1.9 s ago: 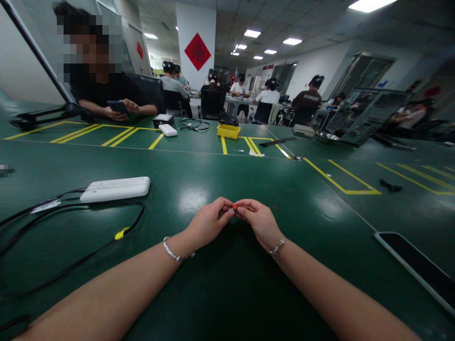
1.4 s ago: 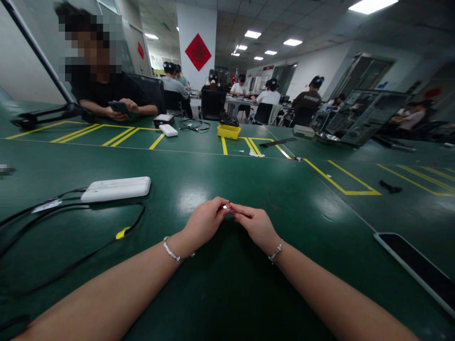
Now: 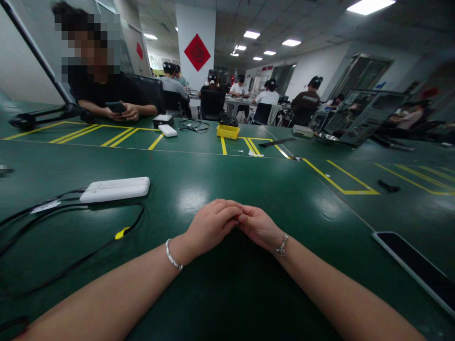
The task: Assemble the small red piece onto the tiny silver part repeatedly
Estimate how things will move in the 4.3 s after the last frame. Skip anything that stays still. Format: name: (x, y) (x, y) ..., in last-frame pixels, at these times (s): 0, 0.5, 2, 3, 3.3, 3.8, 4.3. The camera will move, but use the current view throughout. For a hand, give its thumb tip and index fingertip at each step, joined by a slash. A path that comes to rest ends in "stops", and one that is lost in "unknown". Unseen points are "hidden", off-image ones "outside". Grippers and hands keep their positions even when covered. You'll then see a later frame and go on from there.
small red piece: hidden hidden hidden (333, 214) (333, 214) (288, 212) (237, 210)
left hand: (237, 221)/(243, 216) (234, 229)/(238, 213) (230, 225)/(234, 209) (233, 224)/(230, 215) (231, 219)/(229, 213) (229, 215)/(231, 207) (232, 220)/(234, 212)
right hand: (239, 217)/(230, 212) (290, 194)/(291, 198) (317, 207)/(314, 200) (231, 214)/(231, 212) (254, 202)/(250, 198) (312, 209)/(310, 211) (240, 215)/(236, 208)

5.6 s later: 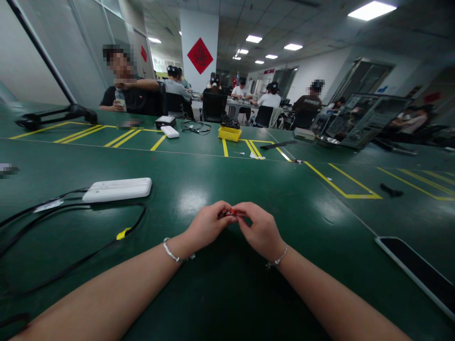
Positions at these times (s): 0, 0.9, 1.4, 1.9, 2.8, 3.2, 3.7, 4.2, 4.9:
small red piece: (233, 212) (235, 213) (236, 218) (237, 213) hidden hidden (347, 223) hidden hidden
tiny silver metal part: (228, 214) (230, 214) (232, 218) (234, 213) hidden hidden (341, 224) hidden hidden
right hand: (240, 217)/(232, 211) (239, 209)/(238, 202) (239, 217)/(230, 217) (239, 213)/(234, 208) (336, 211)/(342, 214) (339, 210)/(345, 210) (233, 221)/(227, 207) unknown

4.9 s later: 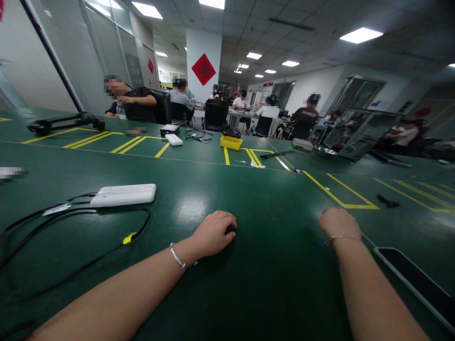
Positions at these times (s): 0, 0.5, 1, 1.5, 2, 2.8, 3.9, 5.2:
right hand: (323, 218)/(320, 218) (327, 223)/(324, 226) (329, 224)/(333, 222) (330, 225)/(343, 223) (333, 225)/(341, 226) unknown

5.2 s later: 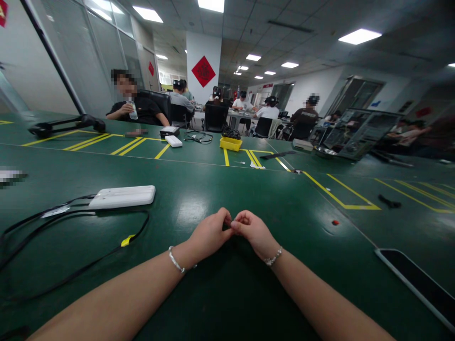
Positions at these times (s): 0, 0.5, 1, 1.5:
small red piece: (336, 223) (311, 221) (281, 219) (244, 216)
right hand: (233, 222)/(239, 221) (310, 211)/(312, 206) (267, 217)/(264, 213) (244, 216)/(244, 215)

